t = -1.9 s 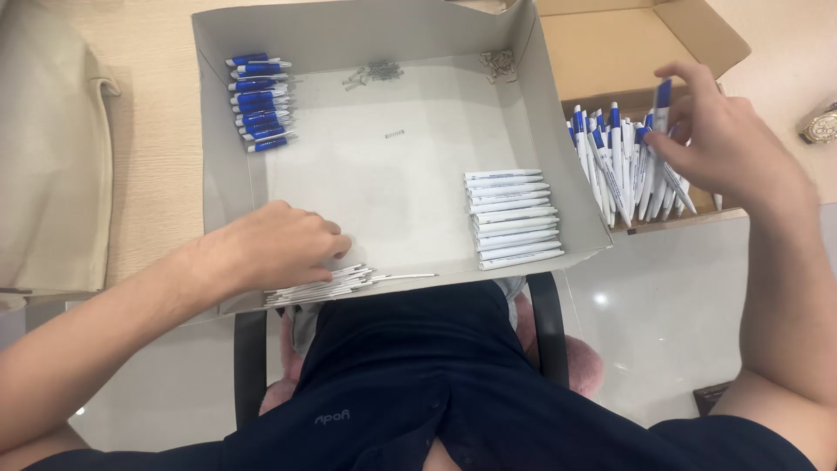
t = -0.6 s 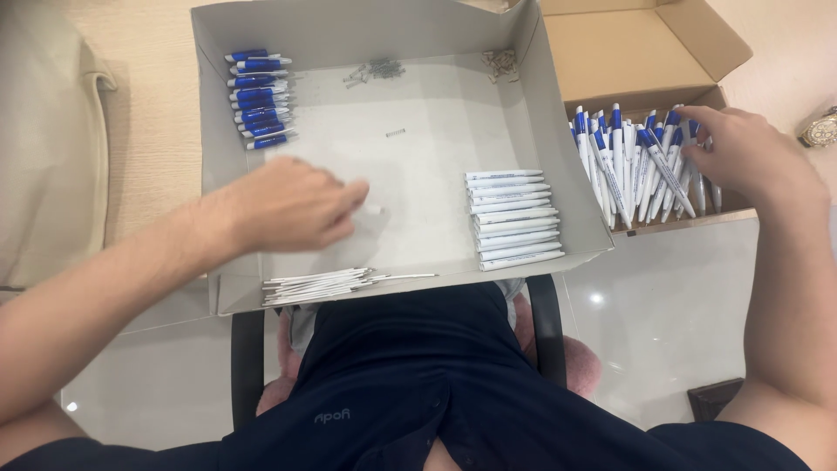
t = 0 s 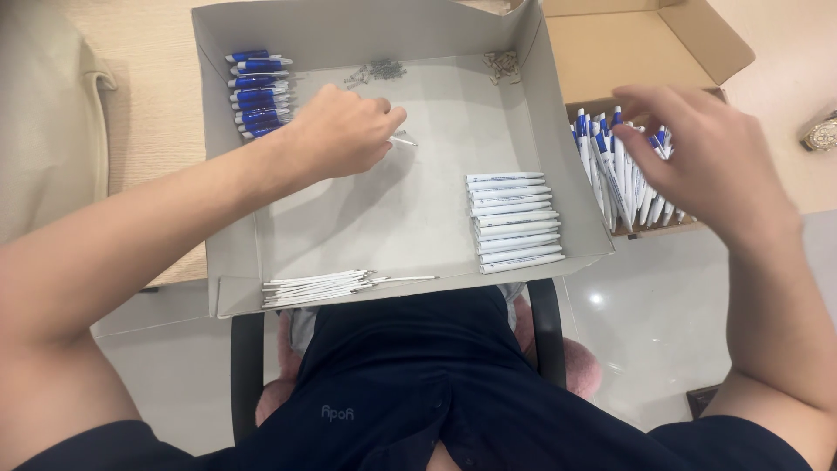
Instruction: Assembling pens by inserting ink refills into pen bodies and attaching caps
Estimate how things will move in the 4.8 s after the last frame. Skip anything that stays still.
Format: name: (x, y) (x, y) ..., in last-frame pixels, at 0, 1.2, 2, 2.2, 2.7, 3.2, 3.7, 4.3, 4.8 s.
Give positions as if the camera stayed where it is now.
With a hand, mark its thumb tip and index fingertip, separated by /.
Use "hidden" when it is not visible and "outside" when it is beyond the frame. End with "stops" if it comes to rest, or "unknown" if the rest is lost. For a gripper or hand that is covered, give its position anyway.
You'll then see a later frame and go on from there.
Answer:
thin white ink refill: (395, 139) (402, 144) (411, 174) (410, 188) (420, 179) (466, 206) (480, 224) (469, 201) (442, 195)
left hand: (375, 134)/(368, 132) (385, 139)/(386, 133) (391, 155)/(421, 154) (392, 165)/(412, 171) (390, 154)/(416, 158) (436, 171)/(486, 169) (469, 191)/(485, 191) (449, 186)/(479, 189) (381, 181)/(425, 183)
right hand: (626, 132)/(622, 96) (486, 197)/(468, 193) (481, 195)/(470, 194) (480, 198)/(474, 200) (481, 199)/(477, 201) (483, 202)/(478, 206) (489, 209)/(502, 223) (479, 199)/(486, 221) (511, 208)/(534, 226)

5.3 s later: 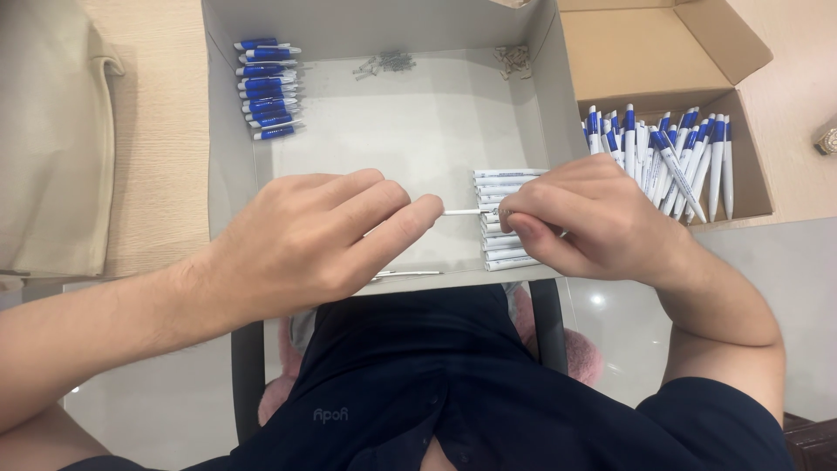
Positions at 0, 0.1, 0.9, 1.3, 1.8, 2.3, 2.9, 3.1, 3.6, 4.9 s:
thin white ink refill: (442, 212) (441, 212) (475, 234) (461, 239) (443, 244) (413, 238) (397, 237) (396, 235) (389, 229) (413, 237)
small metal spring: (492, 212) (489, 213) (482, 235) (471, 238) (455, 243) (444, 235) (434, 230) (435, 231) (435, 218) hidden
white pen barrel: (510, 173) (510, 173) (510, 173) (510, 173) (510, 173) (510, 173) (514, 171) (511, 171) (506, 146) (490, 231)
left hand: (383, 193)/(419, 205) (382, 192)/(417, 207) (432, 219)/(454, 231) (444, 231)/(447, 239) (411, 222)/(420, 242) (389, 212)/(415, 238) (411, 233)/(402, 234) (412, 237)/(400, 232) (372, 191)/(393, 222) (395, 207)/(418, 223)
right hand: (516, 215)/(512, 221) (512, 218)/(510, 222) (492, 235)/(489, 231) (472, 247)/(474, 246) (480, 150)/(490, 155) (498, 147)/(498, 143) (492, 160)/(499, 163) (492, 171)/(496, 171) (494, 154)/(497, 154) (461, 237)/(455, 226)

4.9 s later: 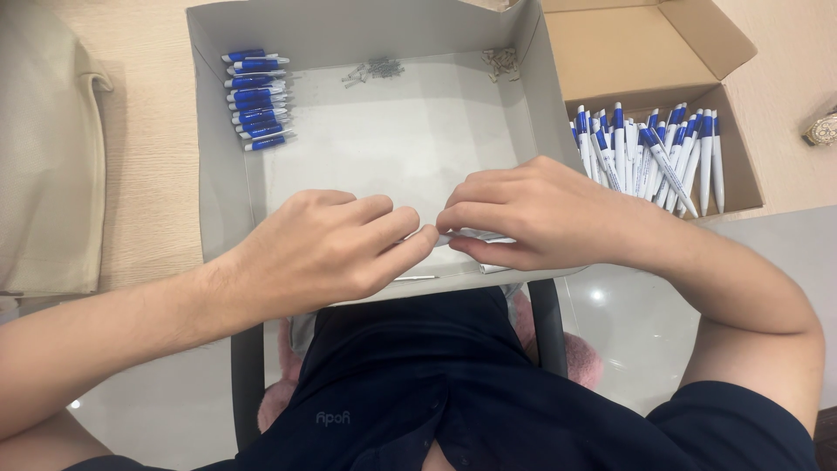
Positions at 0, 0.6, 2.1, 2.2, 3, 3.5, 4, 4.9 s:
white pen barrel: (468, 237) (436, 238) (396, 212) (396, 214) (404, 230) (411, 236) (418, 242) (406, 240)
left hand: (386, 211)/(410, 226) (377, 215)/(387, 241) (357, 196)/(384, 221) (358, 198)/(387, 222) (375, 207)/(395, 234) (373, 215)/(400, 234) (423, 245)/(410, 215) (414, 246)/(413, 224)
right hand: (453, 239)/(448, 228) (462, 144)/(464, 141) (502, 84)/(496, 96) (501, 85)/(494, 95) (476, 89)/(469, 93) (450, 200)/(450, 198) (441, 242)/(430, 229) (426, 244)/(427, 244)

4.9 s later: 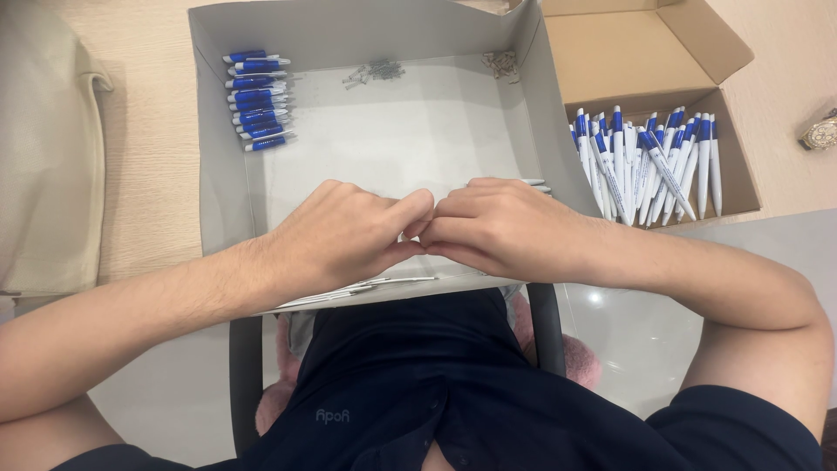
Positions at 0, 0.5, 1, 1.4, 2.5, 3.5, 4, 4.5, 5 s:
white pen barrel: (411, 238) (414, 239) (419, 238) (423, 237) (443, 228) hidden hidden (440, 227) hidden
left hand: (415, 247)/(414, 225) (416, 247)/(412, 227) (420, 232)/(405, 225) (335, 163)/(336, 165) (238, 140)/(259, 152) (238, 136)/(255, 147) stops
right hand: (426, 245)/(428, 244) (426, 244)/(425, 243) (426, 236)/(430, 238) (429, 227)/(422, 227) (426, 238)/(421, 227) (425, 231)/(408, 215) (431, 231)/(447, 230) (437, 230)/(440, 229) (439, 233)/(444, 231)

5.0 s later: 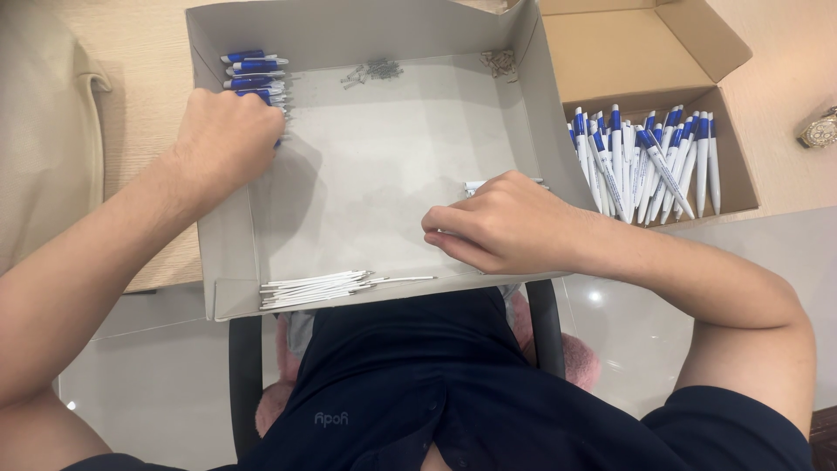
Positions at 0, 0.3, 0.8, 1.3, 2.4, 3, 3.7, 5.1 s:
white pen barrel: hidden hidden hidden (434, 225) (430, 265) (463, 243) (460, 226) (467, 239)
blue pen cap with clicker: hidden (277, 156) (363, 180) (416, 225) hidden (397, 253) (373, 234) (384, 255)
left hand: (239, 138)/(250, 148) (258, 148)/(254, 145) (345, 189)/(344, 176) (412, 225)/(403, 216) (395, 261)/(420, 250) (405, 262)/(409, 242) (388, 242)/(399, 225) (398, 262)/(407, 242)
right hand: (437, 232)/(442, 231) (436, 226)/(437, 233) (437, 221)/(442, 227) (435, 231)/(421, 208) (436, 261)/(387, 220) (450, 271)/(413, 210) (505, 225)/(497, 214) (521, 217)/(518, 257)

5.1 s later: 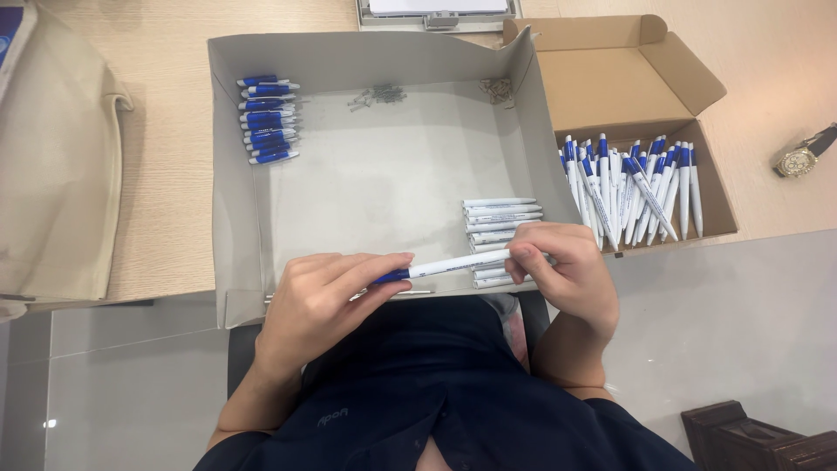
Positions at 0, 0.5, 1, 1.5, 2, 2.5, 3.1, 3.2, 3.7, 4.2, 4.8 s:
white pen barrel: (464, 262) (462, 250) (462, 251) (462, 252) (462, 255) (463, 257) (460, 245) stops
right hand: (514, 242)/(511, 278) (507, 260)/(496, 222) (509, 244)/(498, 235) (505, 243)/(493, 243) (507, 241)/(501, 259) (509, 236)/(513, 277) (499, 252)/(492, 223) (496, 253)/(495, 217) (501, 244)/(497, 235) (499, 243)/(493, 235) (497, 239)/(491, 239)

